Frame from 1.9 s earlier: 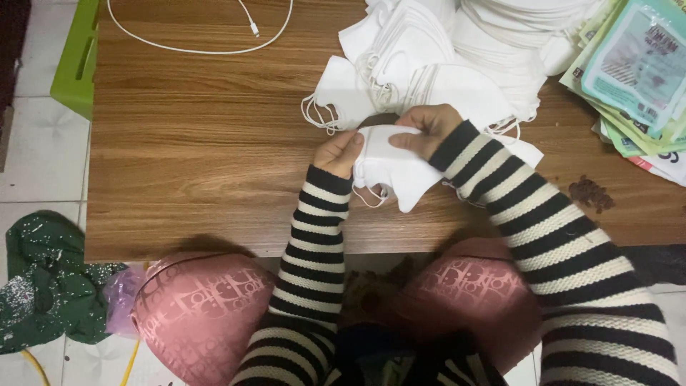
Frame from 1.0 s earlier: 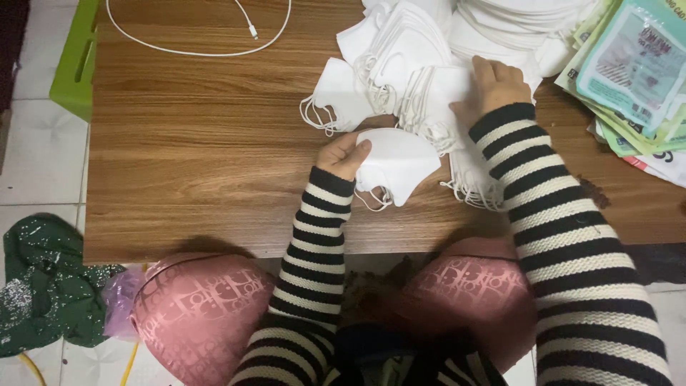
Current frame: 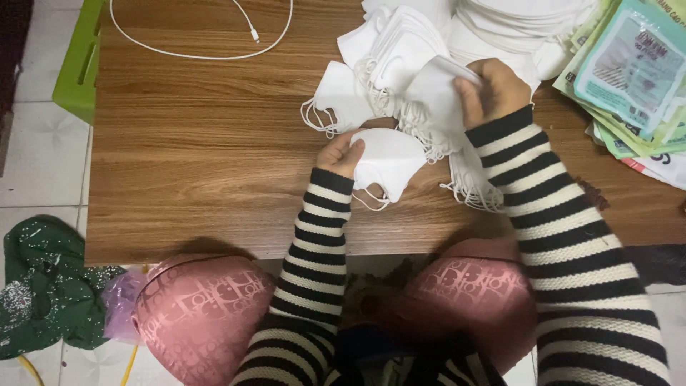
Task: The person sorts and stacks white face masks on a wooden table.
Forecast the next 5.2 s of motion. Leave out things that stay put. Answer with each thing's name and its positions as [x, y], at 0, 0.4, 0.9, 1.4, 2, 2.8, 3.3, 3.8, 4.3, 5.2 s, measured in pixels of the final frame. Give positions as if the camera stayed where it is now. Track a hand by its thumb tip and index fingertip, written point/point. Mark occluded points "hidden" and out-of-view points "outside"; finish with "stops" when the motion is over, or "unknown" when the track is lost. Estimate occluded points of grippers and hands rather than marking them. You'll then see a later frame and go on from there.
white face mask: [441, 91] [400, 160] hidden hidden hidden hidden hidden hidden hidden hidden
white face mask: hidden [458, 94] [458, 94] [458, 94] [437, 100] [446, 93] [443, 93] [441, 99] [408, 158] hidden
right hand: [462, 76]/[469, 77] [399, 147]/[405, 139] [388, 147]/[395, 138] [451, 109]/[469, 64] [461, 90]/[458, 80] [457, 103]/[470, 65] [456, 96]/[468, 64] [464, 88]/[465, 79] [406, 130]/[410, 120] [452, 105]/[473, 52]

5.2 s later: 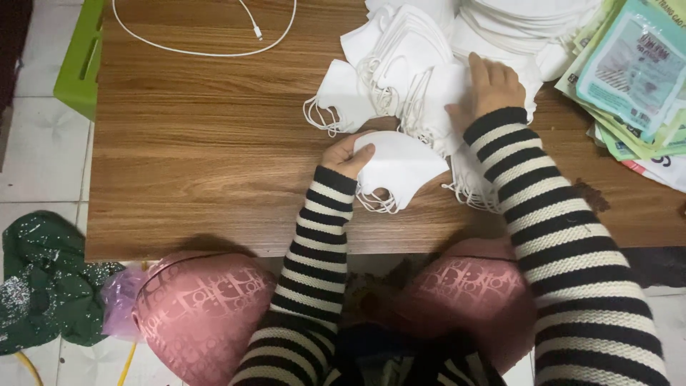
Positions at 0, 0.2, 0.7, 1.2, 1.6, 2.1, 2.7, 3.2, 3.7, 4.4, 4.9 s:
stack of white face masks: [399, 166] [399, 167] [385, 170] [392, 167] [398, 166] [398, 166] [388, 168] [394, 168] [395, 169] [399, 164] [400, 164]
white face mask: [450, 91] [450, 91] [421, 131] [397, 165] hidden hidden hidden hidden hidden hidden hidden
white face mask: hidden hidden hidden [448, 96] [448, 96] [439, 101] [435, 125] [400, 165] hidden hidden hidden
left hand: [370, 150]/[372, 135] [370, 149]/[371, 135] [367, 142]/[366, 131] [366, 143]/[367, 130] [368, 147]/[371, 136] [369, 148]/[370, 135] [366, 146]/[366, 132] [361, 138]/[366, 129] [376, 150]/[373, 131] stops
right hand: [454, 106]/[475, 53] [454, 104]/[471, 55] [430, 108]/[436, 97] [393, 149]/[399, 142] [440, 107]/[456, 71] [460, 105]/[464, 79] [451, 98]/[456, 78] [396, 142]/[397, 124] [384, 149]/[391, 116] [443, 110]/[452, 87] [449, 118]/[463, 93]

